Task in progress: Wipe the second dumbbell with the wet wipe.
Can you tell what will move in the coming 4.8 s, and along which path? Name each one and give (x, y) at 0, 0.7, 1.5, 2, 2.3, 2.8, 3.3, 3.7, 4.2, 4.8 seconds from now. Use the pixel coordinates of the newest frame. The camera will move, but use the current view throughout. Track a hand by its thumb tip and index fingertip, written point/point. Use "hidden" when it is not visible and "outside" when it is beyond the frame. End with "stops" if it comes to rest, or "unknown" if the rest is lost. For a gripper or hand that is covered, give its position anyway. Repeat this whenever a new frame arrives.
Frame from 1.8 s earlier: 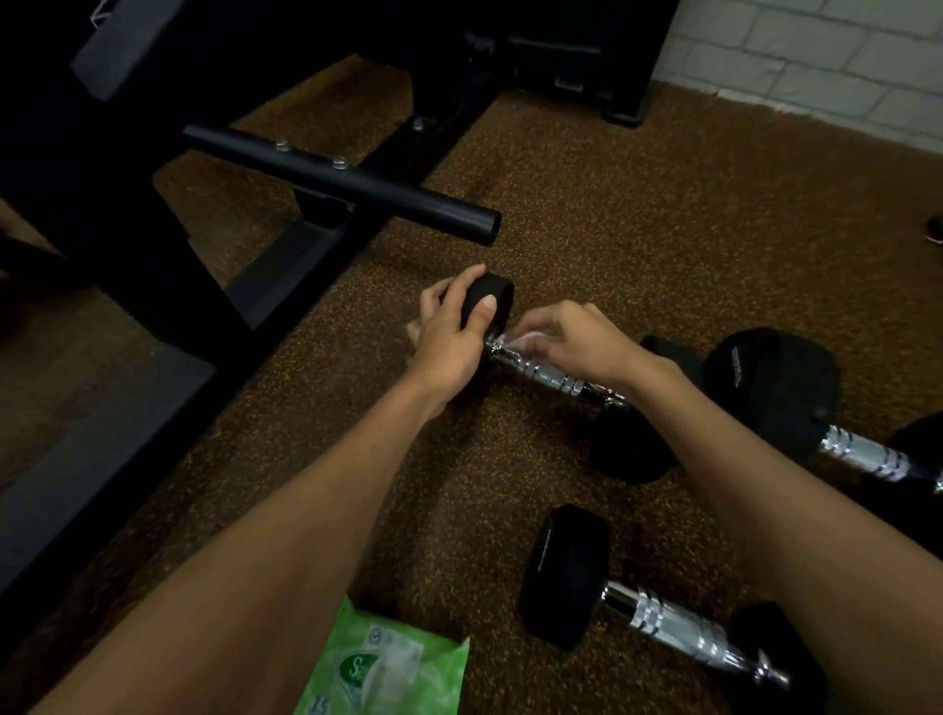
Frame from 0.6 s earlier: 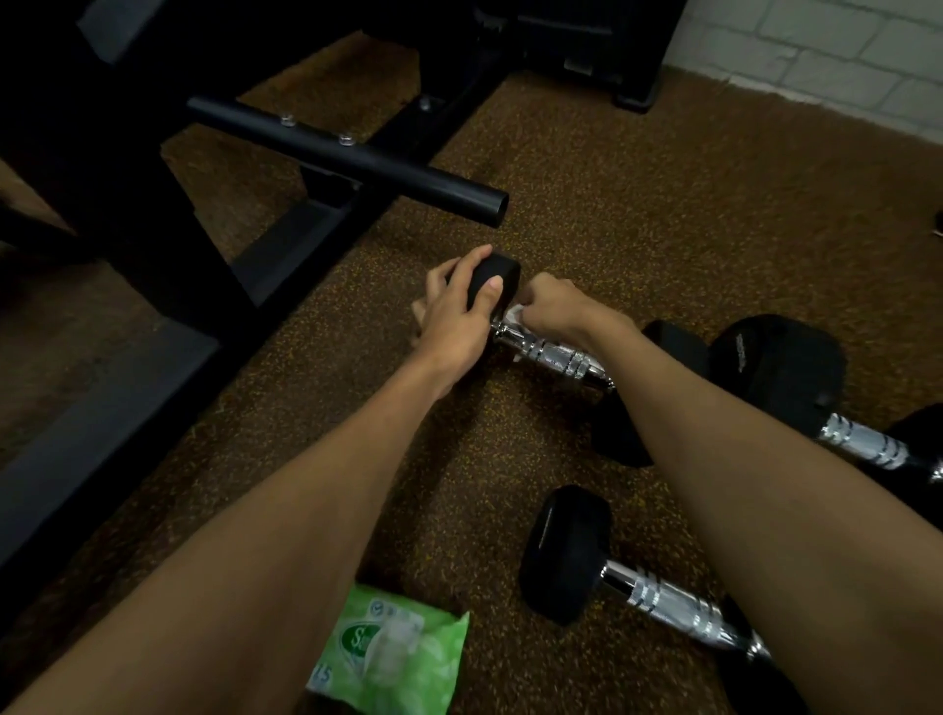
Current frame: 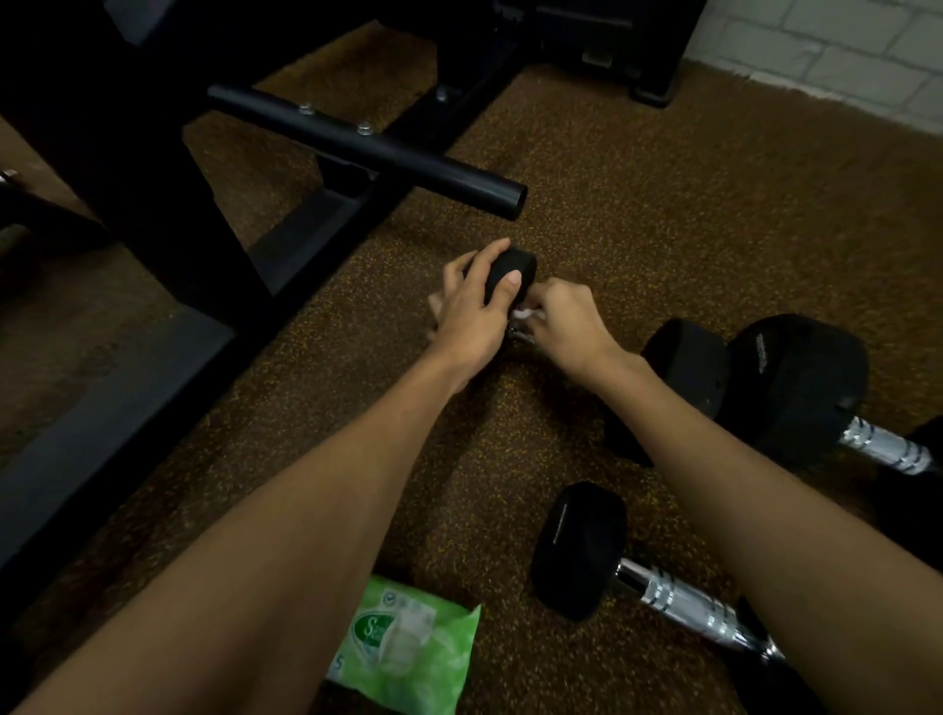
white wet wipe: (525, 317) (519, 331) hidden hidden (518, 322) (545, 322) (580, 322) (603, 318) (588, 310) (582, 332)
left hand: (515, 273)/(512, 238) (513, 275)/(510, 239) (513, 276)/(510, 241) (514, 274)/(511, 240) (510, 276)/(509, 243) (512, 277)/(511, 243) (556, 270)/(568, 246) (625, 284)/(617, 293) (571, 317)/(583, 289) (584, 324)/(580, 333)
right hand: (530, 308)/(525, 307) (522, 329)/(521, 321) (525, 342)/(514, 317) (517, 290)/(521, 303) (520, 330)/(519, 297) (526, 358)/(514, 337) (575, 305)/(568, 303) (631, 262)/(626, 274) (661, 330)/(669, 318) (666, 334)/(672, 318)

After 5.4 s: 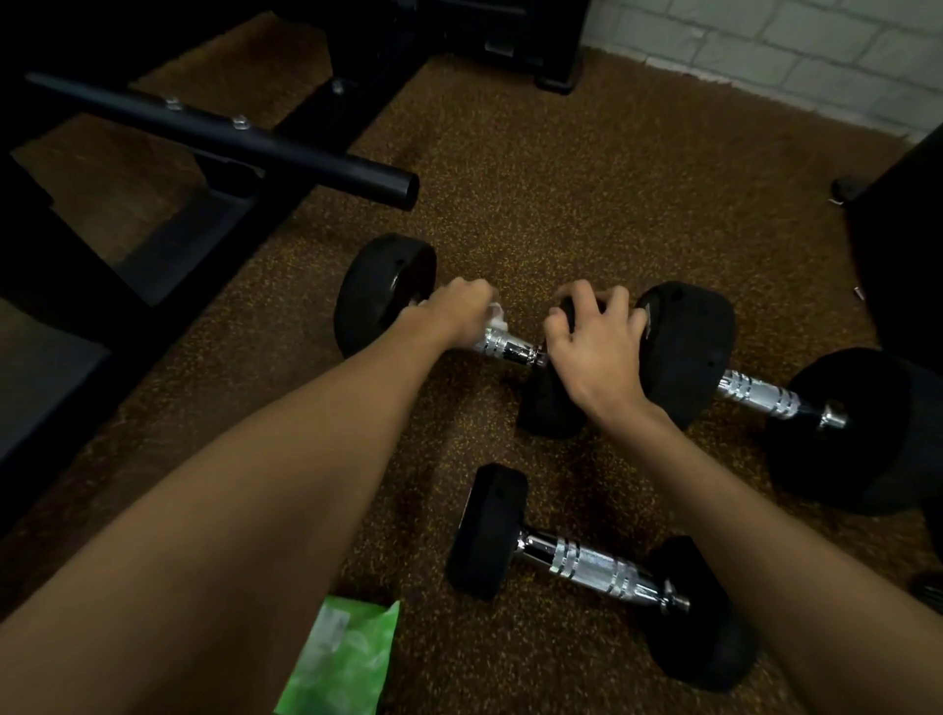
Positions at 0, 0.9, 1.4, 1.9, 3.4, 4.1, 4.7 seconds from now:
white wet wipe: (494, 317) (505, 321) (504, 323) (481, 347) (485, 354) (480, 346) hidden
left hand: (494, 310)/(498, 310) (510, 318)/(510, 322) (514, 321)/(516, 317) (459, 349)/(496, 327) (467, 361)/(472, 346) (441, 381)/(484, 317) (499, 320)/(492, 322)

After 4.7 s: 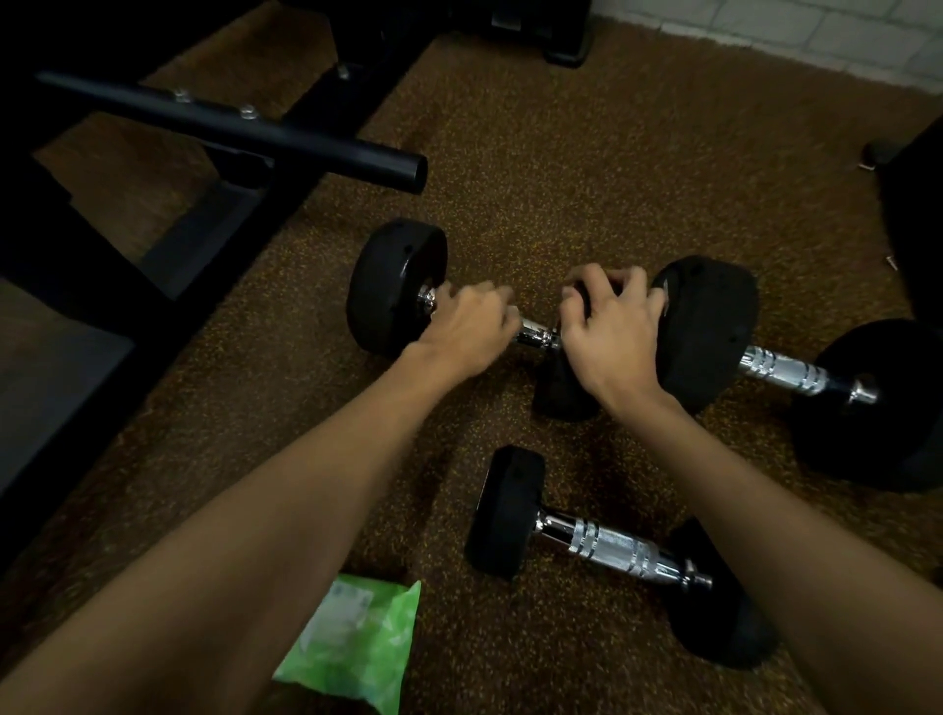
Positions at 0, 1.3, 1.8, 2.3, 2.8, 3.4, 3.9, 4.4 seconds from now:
white wet wipe: hidden (535, 313) (534, 316) (527, 317) (536, 338) (524, 373) (533, 352) (523, 357)
left hand: (512, 302)/(505, 304) (539, 314)/(538, 313) (541, 308)/(539, 313) (529, 310)/(531, 311) (490, 356)/(530, 323) (485, 384)/(518, 360) (511, 343)/(533, 331) (496, 356)/(519, 339)

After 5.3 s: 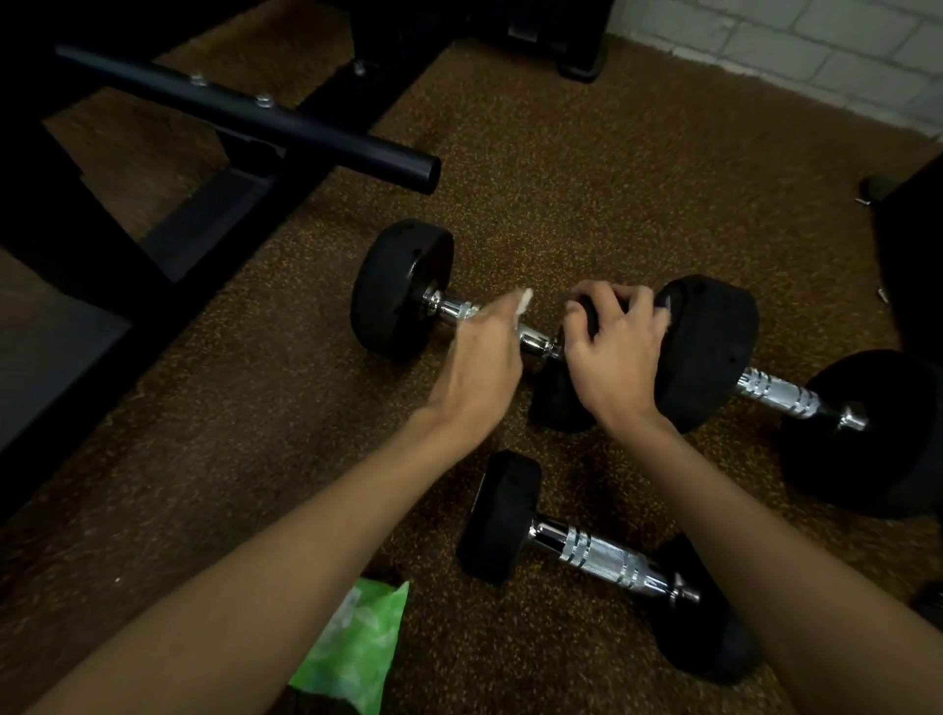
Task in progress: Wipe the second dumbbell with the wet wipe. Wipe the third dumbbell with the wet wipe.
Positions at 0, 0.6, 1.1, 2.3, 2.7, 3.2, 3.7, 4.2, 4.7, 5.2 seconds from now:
white wet wipe: (523, 302) (529, 327) (518, 355) (424, 377) (517, 295) (775, 252) (838, 320) (767, 379) (759, 371) (736, 362)
left hand: (512, 317)/(519, 277) (533, 349)/(520, 316) (492, 355)/(531, 323) (460, 401)/(508, 366) (527, 295)/(529, 257) (790, 199)/(768, 208) (795, 285)/(737, 256) (771, 316)/(729, 269) stops
right hand: (574, 304)/(574, 292) (572, 303)/(575, 293) (573, 306)/(575, 293) (575, 299)/(576, 286) (576, 289)/(573, 285) (808, 217)/(790, 208) (839, 299)/(839, 303) (775, 355)/(756, 347) (760, 350)/(745, 350) (734, 342)/(724, 344)

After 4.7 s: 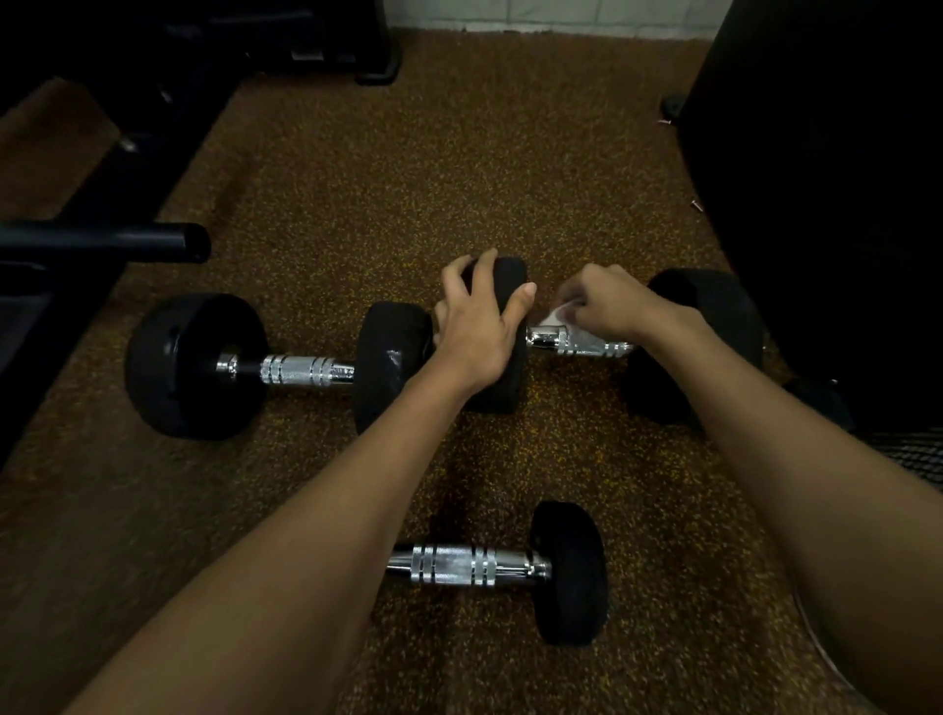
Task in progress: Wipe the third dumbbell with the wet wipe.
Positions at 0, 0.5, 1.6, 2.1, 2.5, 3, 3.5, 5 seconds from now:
white wet wipe: (569, 326) (546, 324) (565, 323) (565, 328) (570, 342) hidden hidden hidden
right hand: (560, 308)/(553, 310) (535, 308)/(532, 311) (531, 318)/(532, 315) (557, 313)/(529, 319) (565, 319)/(533, 320) (554, 339)/(525, 323) (565, 352)/(529, 324) (522, 314)/(531, 319)

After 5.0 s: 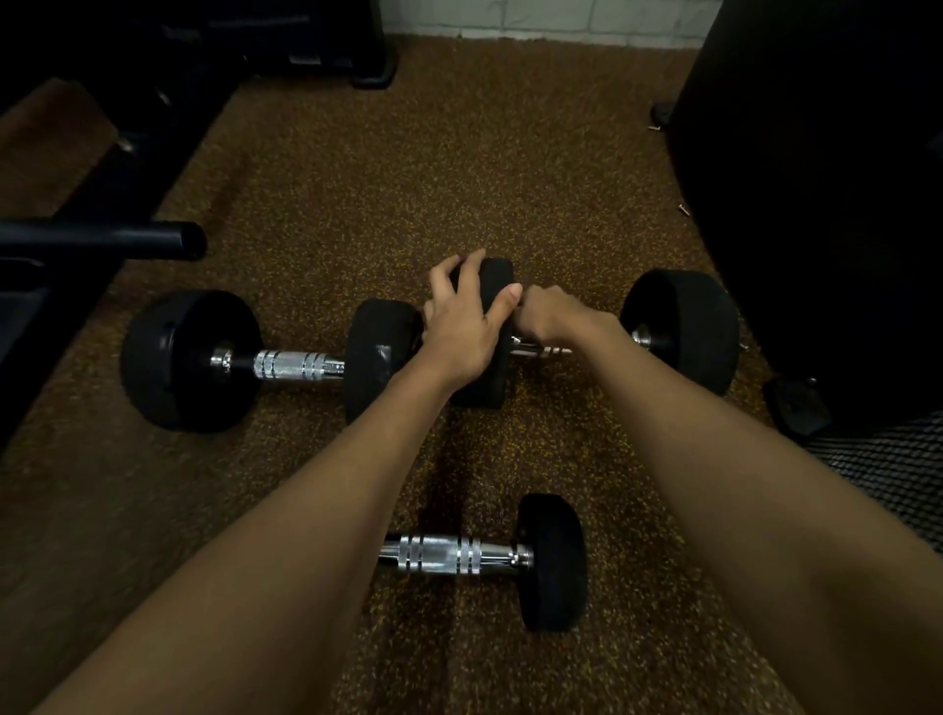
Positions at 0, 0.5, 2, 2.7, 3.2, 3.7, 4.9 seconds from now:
white wet wipe: hidden hidden (543, 339) (549, 367) (594, 301) (584, 274) (588, 323)
left hand: (514, 280)/(480, 245) (513, 283)/(482, 247) (513, 281)/(482, 245) (514, 280)/(480, 246) (580, 256)/(573, 207) (597, 280)/(579, 271) (579, 324)/(604, 328)
right hand: (510, 312)/(520, 317) (532, 318)/(535, 325) (555, 357)/(550, 341) (566, 387)/(555, 372) (598, 286)/(591, 275) (681, 257)/(679, 225) (664, 285)/(672, 263)

